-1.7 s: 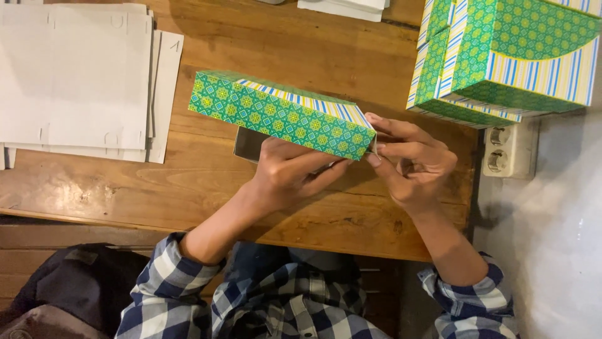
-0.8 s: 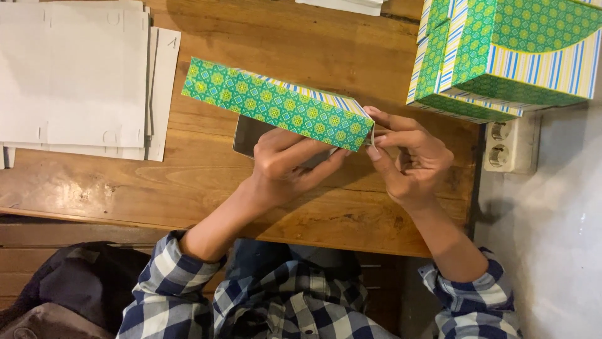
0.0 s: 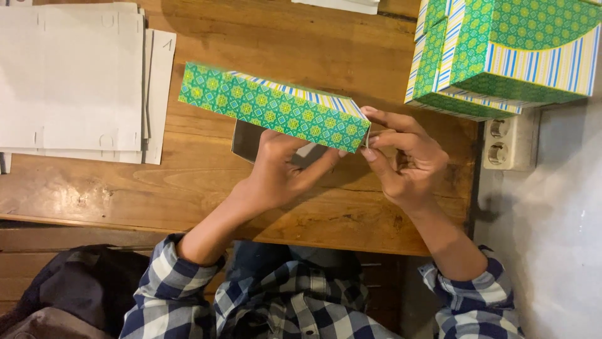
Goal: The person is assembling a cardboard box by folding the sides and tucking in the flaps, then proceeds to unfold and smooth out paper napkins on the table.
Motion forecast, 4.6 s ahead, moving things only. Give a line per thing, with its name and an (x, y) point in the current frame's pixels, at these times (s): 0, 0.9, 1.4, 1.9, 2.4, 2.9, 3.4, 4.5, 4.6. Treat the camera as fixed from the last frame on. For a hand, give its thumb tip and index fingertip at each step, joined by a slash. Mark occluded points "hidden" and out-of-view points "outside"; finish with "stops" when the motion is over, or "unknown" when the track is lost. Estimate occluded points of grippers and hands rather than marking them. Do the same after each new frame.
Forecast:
green patterned cardboard box: (276, 111) (276, 116) (275, 116) (277, 117) (270, 117) (269, 110) (284, 97) (328, 118) (325, 105)
left hand: (338, 149)/(319, 172) (341, 152)/(324, 164) (343, 154)/(324, 159) (347, 156)/(327, 155) (351, 162)/(328, 155) (341, 147)/(331, 153) (356, 157)/(339, 161) (298, 119)/(283, 108) (291, 113)/(277, 104)
right hand: (362, 147)/(370, 143) (358, 148)/(366, 146) (358, 150)/(367, 146) (360, 156)/(364, 148) (365, 153)/(358, 142) (354, 162)/(360, 131) (347, 151)/(359, 124) (390, 134)/(425, 93) (388, 143)/(417, 109)

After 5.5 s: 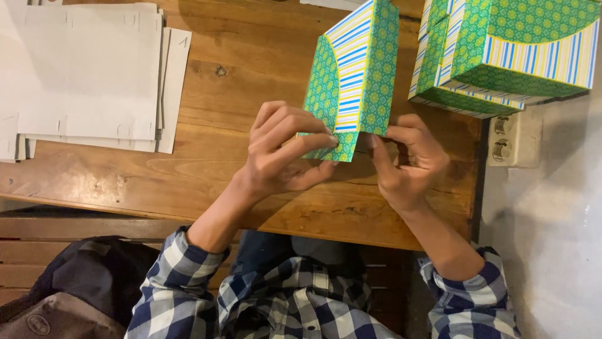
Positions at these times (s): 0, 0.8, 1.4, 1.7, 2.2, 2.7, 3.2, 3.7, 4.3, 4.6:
green patterned cardboard box: (352, 83) (367, 80) (378, 89) (376, 88) (381, 90) (385, 99) (347, 115) (331, 122) (335, 118) (330, 128)
left hand: (337, 149)/(333, 144) (334, 144)/(340, 143) (344, 146)/(346, 143) (343, 145)/(346, 145) (343, 148)/(348, 147) (345, 146)/(348, 150) (277, 93)/(275, 90) (298, 96)/(265, 51) (310, 102)/(291, 57) (306, 106)/(280, 46)
right hand: (368, 132)/(379, 135) (368, 142)/(378, 139) (357, 147)/(370, 145) (358, 149)/(370, 145) (359, 146)/(369, 144) (362, 159)/(359, 151) (376, 155)/(382, 135) (384, 132)/(413, 90) (407, 97)/(420, 56) (395, 97)/(392, 72)

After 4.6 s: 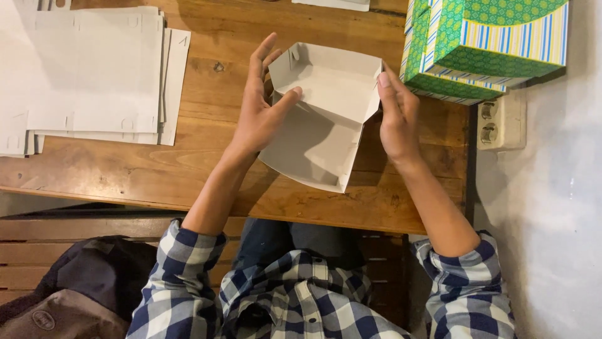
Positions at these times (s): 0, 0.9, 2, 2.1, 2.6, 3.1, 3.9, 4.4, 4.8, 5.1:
green patterned cardboard box: (323, 115) (362, 149) (461, 170) (458, 165) (472, 165) stops
left hand: (299, 91)/(272, 36) (346, 131)/(329, 90) (454, 166)/(449, 115) (454, 163)/(442, 105) (342, 5)/outside outside outside outside outside outside
right hand: (381, 79)/(378, 59) (423, 106)/(398, 105) (526, 201)/(536, 173) (529, 200)/(539, 171) (405, 248)/(401, 238) (371, 165)/(380, 139) (367, 145)/(370, 126) outside outside outside

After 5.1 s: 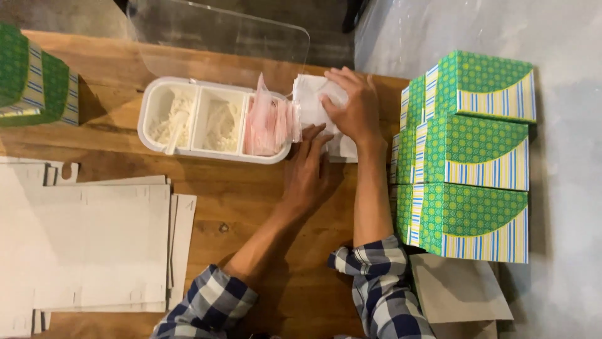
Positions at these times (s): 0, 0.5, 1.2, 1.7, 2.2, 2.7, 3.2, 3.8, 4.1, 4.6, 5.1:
white paper napkin: (320, 108) (324, 114) (335, 126) (365, 141) (339, 185) (313, 175) (307, 194) (306, 220) (303, 217) (299, 212) (299, 214)
left hand: (323, 155)/(332, 137) (319, 155)/(330, 139) (347, 194)/(342, 194) (339, 184)/(330, 191) (307, 183)/(334, 185) (272, 205)/(280, 199) (280, 221)/(277, 220) (285, 255)/(279, 254) (277, 265)/(268, 267) (272, 288)/(270, 264) (229, 269)/(227, 265)
right hand: (322, 98)/(324, 74) (330, 93)/(330, 79) (350, 117)/(342, 109) (412, 162)/(415, 150) (369, 223)/(374, 216) (331, 213)/(339, 206) (326, 218)/(333, 200) (270, 286)/(299, 258) (294, 259)/(305, 250) (302, 266)/(295, 260) (348, 240)/(345, 231)

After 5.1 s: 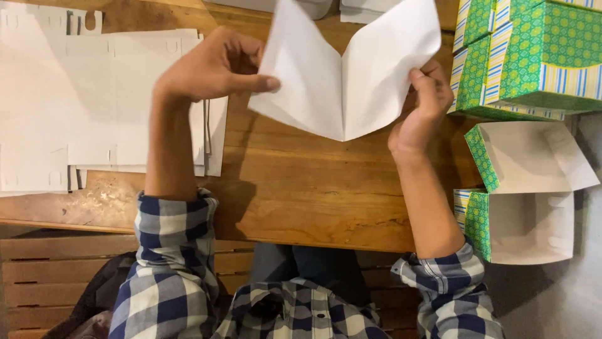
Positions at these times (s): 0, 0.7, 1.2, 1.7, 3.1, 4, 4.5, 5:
white paper napkin: (343, 80) (334, 84) (336, 86) (320, 84) (332, 93) (311, 146) (312, 145) (315, 138)
left hand: (278, 87)/(274, 88) (344, 129)/(345, 74) (349, 129)/(349, 96) (356, 134)/(357, 117) (355, 93)/(350, 95) (250, 61)/(237, 87) (306, 67)/(298, 30) (330, 84)/(328, 44)
right hand: (414, 73)/(409, 66) (414, 75)/(417, 52) (408, 84)/(421, 58) (408, 78)/(415, 51) (390, 76)/(383, 85) (391, 78)/(414, 103) (321, 113)/(337, 74) (322, 113)/(337, 71)

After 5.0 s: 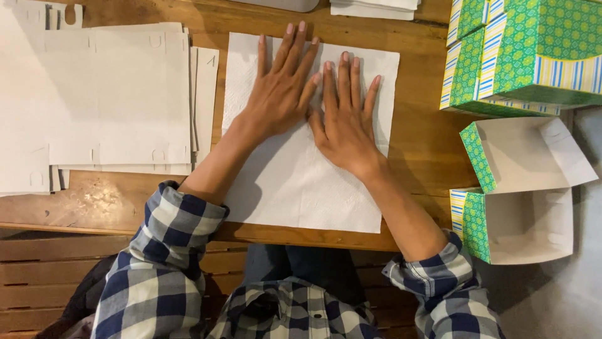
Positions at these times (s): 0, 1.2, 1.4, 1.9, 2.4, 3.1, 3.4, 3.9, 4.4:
white paper napkin: (306, 134) (304, 132) (304, 130) (304, 131) (320, 121) (318, 122) (317, 120) (311, 109) (313, 111)
left hand: (320, 77)/(317, 35) (309, 73)/(317, 37) (309, 73)/(317, 37) (304, 62)/(304, 30) (344, 106)/(344, 60) (294, 87)/(281, 39) (295, 86)/(283, 39) (284, 76)/(268, 29) (294, 79)/(276, 33)
right hand: (312, 108)/(327, 64) (249, 198)/(249, 141) (240, 237)/(223, 185) (324, 96)/(330, 55) (345, 81)/(347, 41) (344, 79)/(351, 40) (270, 142)/(291, 90) (307, 112)/(336, 65) (341, 86)/(341, 62)

